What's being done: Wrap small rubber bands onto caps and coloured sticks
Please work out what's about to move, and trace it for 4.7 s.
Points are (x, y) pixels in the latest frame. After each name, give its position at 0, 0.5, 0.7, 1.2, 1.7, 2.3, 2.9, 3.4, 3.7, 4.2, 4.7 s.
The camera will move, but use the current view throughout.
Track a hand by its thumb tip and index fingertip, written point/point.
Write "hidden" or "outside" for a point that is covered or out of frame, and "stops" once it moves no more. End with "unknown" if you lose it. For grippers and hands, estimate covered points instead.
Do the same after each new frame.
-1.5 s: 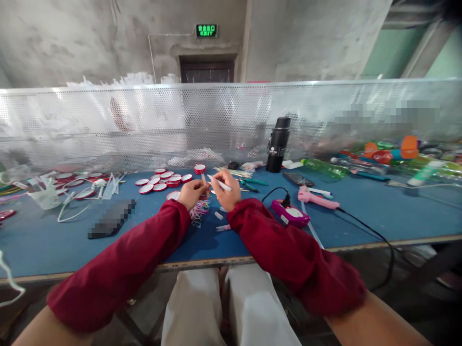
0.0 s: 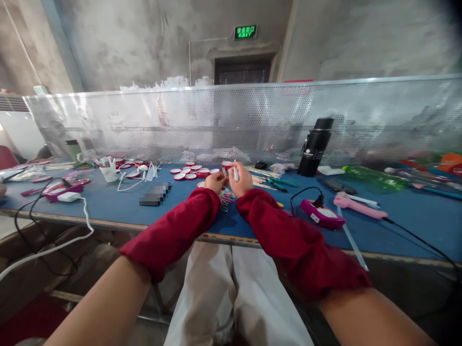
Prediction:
right hand: (231, 170)/(229, 166) (229, 177)/(228, 174) (227, 178)/(228, 175) (235, 171)/(231, 170) (228, 174)/(229, 178) stops

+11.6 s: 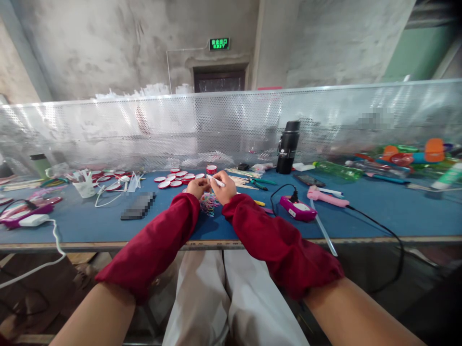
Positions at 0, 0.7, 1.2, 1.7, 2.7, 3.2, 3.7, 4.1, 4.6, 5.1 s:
right hand: (212, 178)/(214, 180) (212, 178)/(213, 180) (213, 177)/(215, 179) (213, 178)/(214, 180) (214, 178)/(215, 179) (214, 177)/(215, 178) (216, 177)/(216, 173) (217, 176)/(219, 173) stops

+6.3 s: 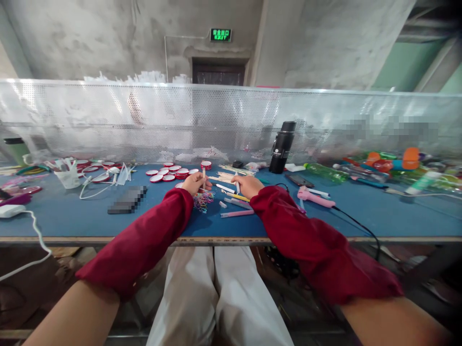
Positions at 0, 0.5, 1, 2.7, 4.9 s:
white marker pen: (238, 186) (232, 186) (220, 184) (213, 188) (219, 183)
right hand: (238, 183)/(232, 182) (229, 188)/(230, 186) (226, 185)/(228, 187) (219, 185)/(220, 187) (223, 182)/(222, 181)

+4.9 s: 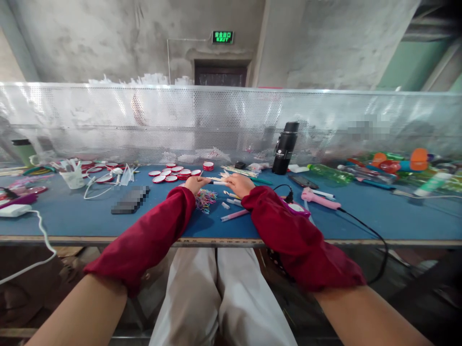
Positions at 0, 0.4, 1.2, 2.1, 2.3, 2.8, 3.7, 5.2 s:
white marker pen: (222, 184) (234, 185) (223, 189) (215, 178) (214, 178) (212, 176) (215, 178) hidden
thin wooden stick: (200, 175) (196, 173) (198, 170) (199, 171) (193, 168) (194, 169) (200, 171) (208, 175)
yellow marker pen: (235, 196) (235, 196) hidden hidden hidden hidden hidden (228, 177)
clear pen cap: (225, 205) (225, 205) hidden (222, 164) hidden hidden (207, 176) hidden
left hand: (211, 179)/(209, 182) (209, 176)/(210, 179) (207, 173)/(210, 175) (209, 173)/(207, 178) (202, 171)/(201, 175) (203, 170)/(201, 175) (210, 174)/(208, 178) (216, 179)/(215, 185)
right hand: (226, 183)/(224, 182) (232, 187)/(233, 186) (223, 205)/(225, 204) (219, 176)/(213, 171) (222, 178)/(217, 165) (218, 181)/(215, 177) (223, 178)/(220, 176) (225, 176)/(225, 177)

